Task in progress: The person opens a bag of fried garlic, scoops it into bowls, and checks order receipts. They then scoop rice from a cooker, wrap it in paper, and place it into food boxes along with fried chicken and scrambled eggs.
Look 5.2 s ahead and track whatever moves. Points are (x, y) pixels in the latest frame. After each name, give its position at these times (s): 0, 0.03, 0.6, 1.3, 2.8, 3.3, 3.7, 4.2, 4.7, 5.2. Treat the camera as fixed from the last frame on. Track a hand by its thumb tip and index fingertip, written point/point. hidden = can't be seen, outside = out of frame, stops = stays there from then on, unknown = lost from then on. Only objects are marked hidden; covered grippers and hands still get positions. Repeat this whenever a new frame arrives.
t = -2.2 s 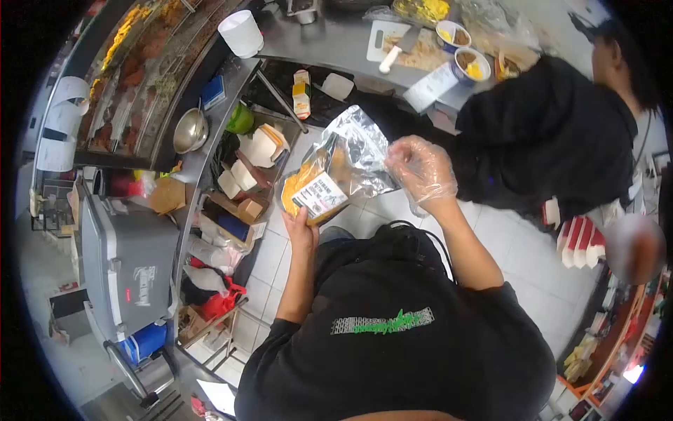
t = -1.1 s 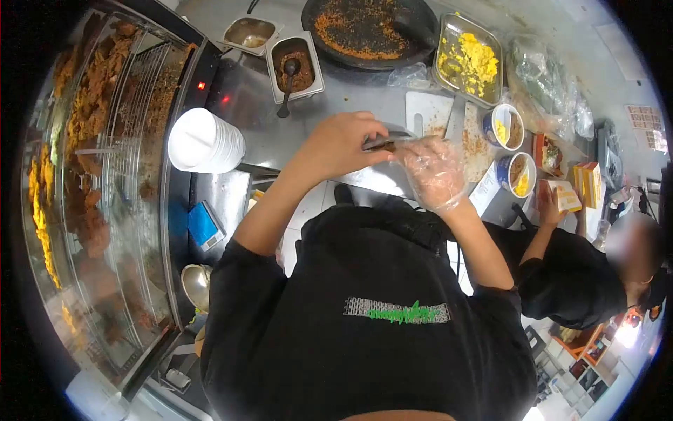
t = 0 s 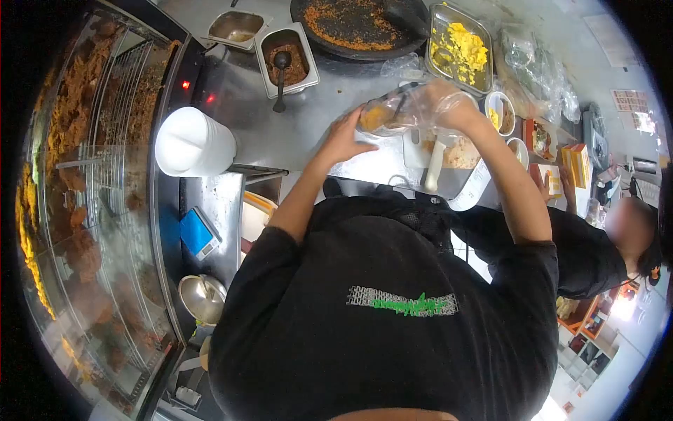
foil bag of fried garlic: (400, 112) (400, 111) (400, 125) (432, 127) (424, 94) (421, 93) (418, 93) (409, 102) (393, 106) (344, 116)
black plastic spoon: hidden hidden hidden hidden (528, 120) (531, 138) (537, 133) (538, 116) (507, 121) hidden
left hand: (374, 144)/(365, 112) (377, 142)/(368, 110) (372, 114)/(370, 92) (416, 107)/(421, 108) (422, 74)/(429, 77) unknown
right hand: (415, 113)/(419, 105) (418, 114)/(422, 106) (462, 139)/(463, 125) (505, 129)/(502, 128) (545, 130)/(542, 133) (543, 145)/(543, 146) (550, 145)/(549, 146) (559, 132)/(561, 130) (530, 128)/(532, 126) (404, 124)/(411, 105)

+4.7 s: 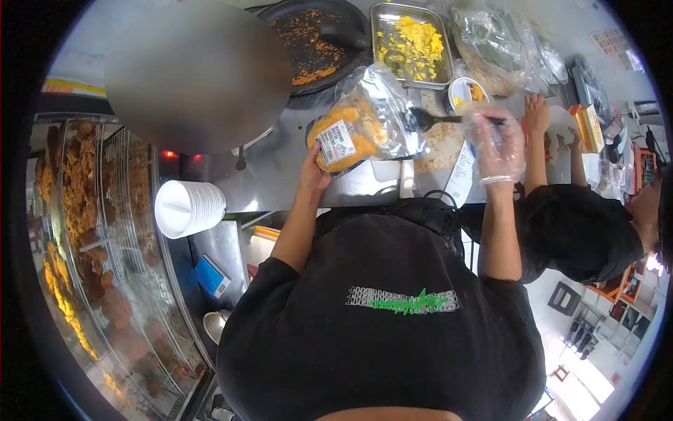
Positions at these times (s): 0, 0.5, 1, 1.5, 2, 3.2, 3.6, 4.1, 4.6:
foil bag of fried garlic: (363, 122) (313, 150) (274, 123) (292, 138) stops
left hand: (315, 142)/(331, 133) (289, 166)/(303, 151) (311, 187)/(287, 161) (345, 224)/(338, 213) (314, 278)/(315, 273) (335, 252)/(339, 249) (441, 289)/(441, 282) (503, 420)/(502, 420) outside
right hand: (474, 117)/(476, 115) (329, 161)/(333, 140) (313, 162)/(326, 132) (478, 241)/(471, 245) (454, 234)/(452, 225) (450, 301)/(445, 300) (442, 354)/(439, 351) (425, 403)/(422, 400) (441, 387)/(439, 383)

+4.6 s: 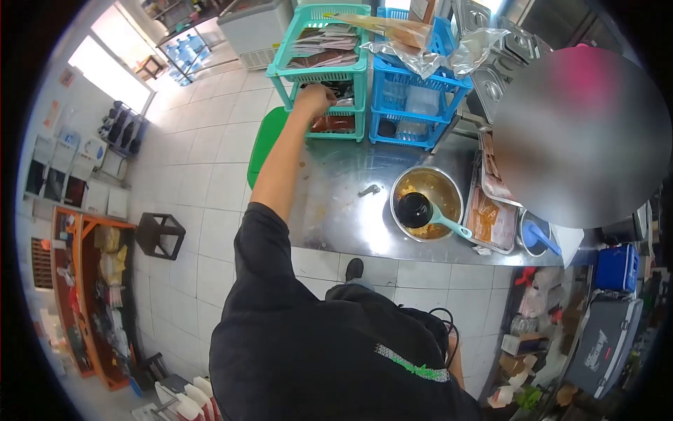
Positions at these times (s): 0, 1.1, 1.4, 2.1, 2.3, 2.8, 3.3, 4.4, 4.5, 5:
dark sauce sachet: hidden hidden hidden (475, 390) (490, 416) outside outside hidden hidden hidden
left hand: (332, 103)/(332, 101) (334, 104)/(328, 100) (331, 92)/(325, 89) (478, 387)/(471, 386) (497, 412)/(493, 411) outside outside outside outside outside
right hand: (442, 327)/(441, 327) (436, 328)/(437, 328) (438, 330)/(438, 330) (475, 399)/(481, 389) outside/(486, 419) outside outside outside outside outside

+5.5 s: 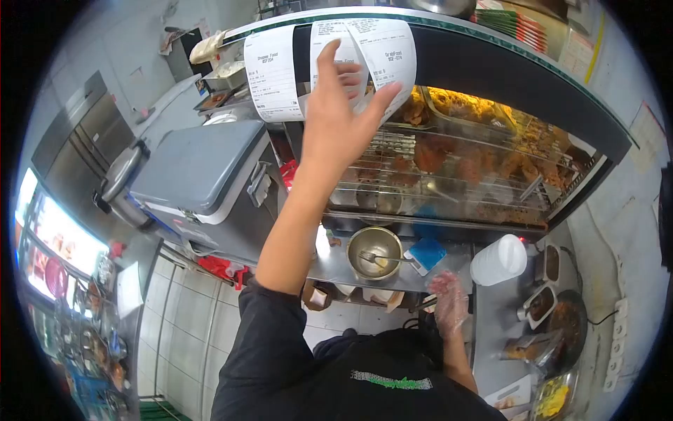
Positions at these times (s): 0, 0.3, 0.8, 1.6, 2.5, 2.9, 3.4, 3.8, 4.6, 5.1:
long curled order receipt: (388, 59) (418, 79) (431, 92) (448, 85) (449, 114) (442, 105) (445, 106) (452, 99) stops
left hand: (386, 89)/(349, 48) (415, 74)/(390, 26) (440, 99)/(440, 64) (446, 98)/(444, 68) (453, 56)/(446, 39) (456, 59)/(448, 41) (467, 88)/(457, 64) (396, 271)/(395, 250) (275, 348)/(279, 347) (321, 321)/(322, 321)
right hand: (457, 288)/(444, 273) (448, 285)/(437, 277) (547, 194)/(548, 171) (474, 49)/(465, 28) (465, 41)/(461, 22) (470, 45)/(464, 25) (474, 40)/(472, 24) (566, 189)/(539, 145) (384, 327)/(375, 335) (352, 374)/(347, 373)

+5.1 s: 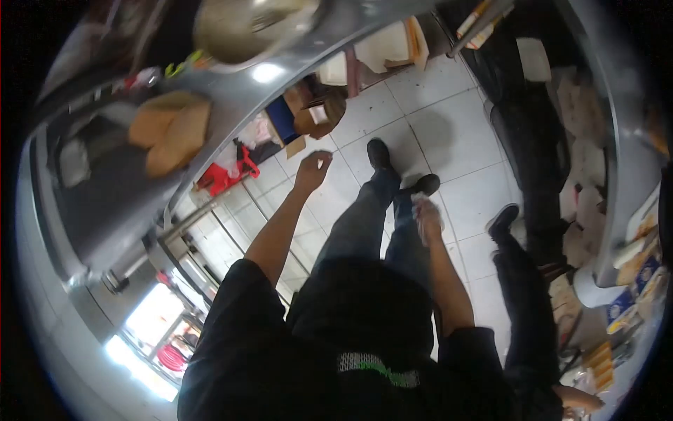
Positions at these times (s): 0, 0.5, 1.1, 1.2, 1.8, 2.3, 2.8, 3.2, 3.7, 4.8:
red and white paper food box: hidden (347, 59) (339, 58) (342, 57) (382, 92) (506, 262) (633, 344) hidden hidden hidden
red and white paper food box: hidden hidden hidden hidden hidden hidden outside hidden hidden (651, 281)
left hand: (328, 157)/(329, 155) (333, 70)/(331, 62) (338, 66)/(338, 70) (342, 66)/(338, 68) (302, 55)/(297, 49) (449, 242)/(464, 225) unknown
right hand: (423, 200)/(417, 203) (436, 212)/(427, 213) (429, 206)/(420, 207) (426, 206)/(418, 207) (425, 212)/(421, 211) (471, 320)/(489, 322) unknown

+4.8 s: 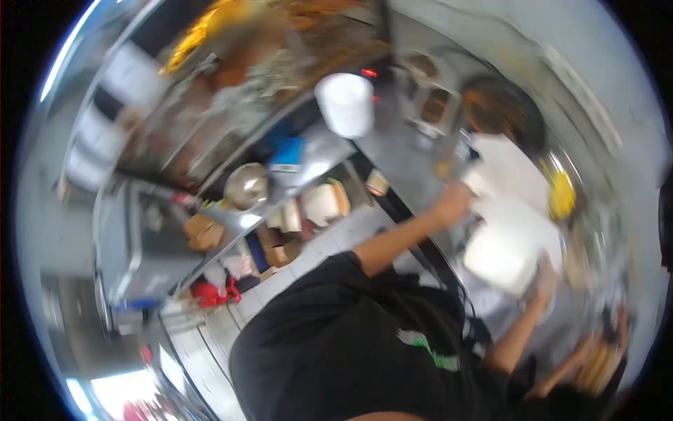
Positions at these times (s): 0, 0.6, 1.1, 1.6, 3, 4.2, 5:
red and white paper food box: (505, 174) (494, 188) (494, 188) (494, 188) hidden hidden hidden
red and white paper food box: (511, 248) (502, 274) (434, 272) (409, 286) hidden hidden hidden
small steel bowl: hidden hidden hidden hidden (195, 420) (150, 344) (146, 339)
blue plastic rice scoop: hidden hidden hidden hidden (193, 416) (152, 346) (136, 343)
rice cooker lid: hidden (103, 302) (103, 302) (103, 302) (103, 302) (81, 269) hidden
left hand: (466, 206)/(472, 199) (464, 266)/(479, 241) (326, 242)/(335, 226) (141, 265)/(136, 258) outside (152, 352)/(155, 351) (150, 347)/(153, 347)
right hand: (540, 265)/(548, 253) (564, 257)/(569, 251) (484, 236)/(484, 230) (305, 216)/(306, 213) (188, 366)/(190, 363) (82, 286)/(80, 289) (137, 342)/(137, 340)

